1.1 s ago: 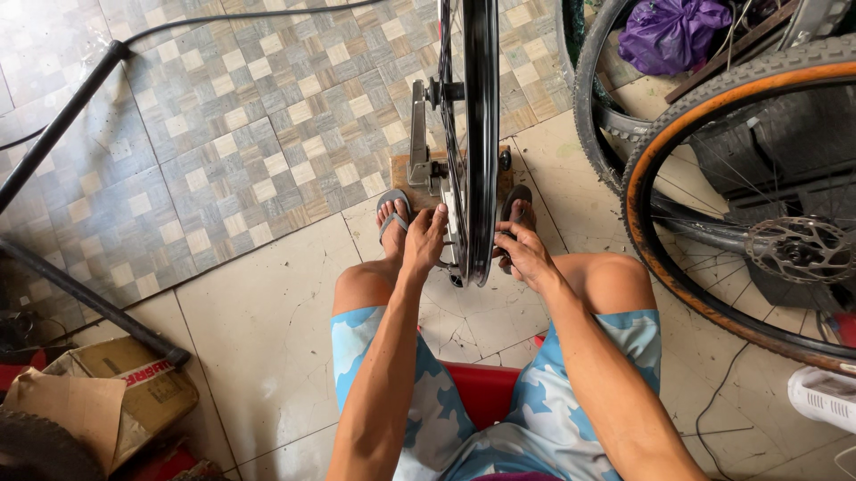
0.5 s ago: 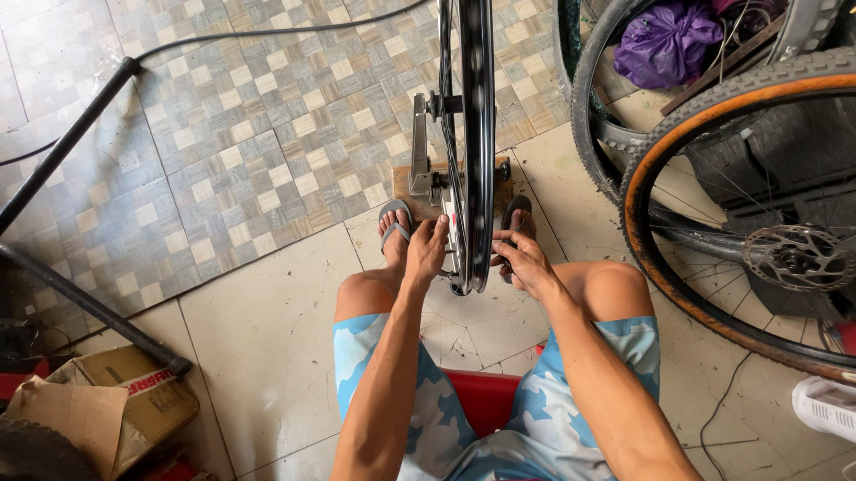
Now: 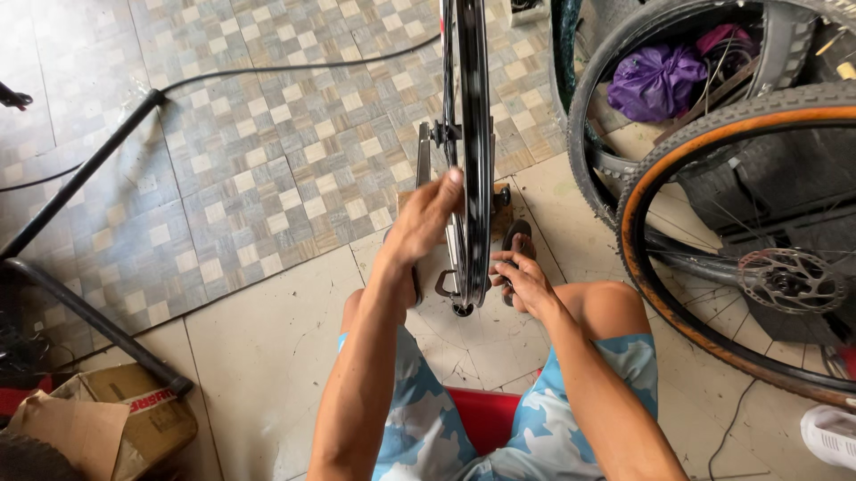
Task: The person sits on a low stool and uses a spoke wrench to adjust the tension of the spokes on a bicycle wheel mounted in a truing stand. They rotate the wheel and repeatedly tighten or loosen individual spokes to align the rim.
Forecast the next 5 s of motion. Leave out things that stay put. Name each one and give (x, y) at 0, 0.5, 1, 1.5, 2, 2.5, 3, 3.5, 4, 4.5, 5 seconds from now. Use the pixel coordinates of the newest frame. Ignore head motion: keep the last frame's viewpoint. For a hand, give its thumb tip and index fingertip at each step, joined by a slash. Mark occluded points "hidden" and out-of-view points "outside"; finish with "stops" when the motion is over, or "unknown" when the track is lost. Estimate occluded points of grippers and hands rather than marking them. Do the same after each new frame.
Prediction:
black bicycle wheel without tire: (471, 144) (462, 129) (469, 140) (467, 133) (466, 130) stops
left hand: (449, 169)/(461, 201) (438, 208)/(436, 220) (422, 161)/(436, 170) (437, 214)/(444, 220) (441, 217)/(449, 221) (441, 220)/(448, 219) (441, 220)/(447, 220) (441, 220)/(447, 219) (440, 219)/(447, 219) (426, 217)/(436, 201) (483, 203)/(447, 138)

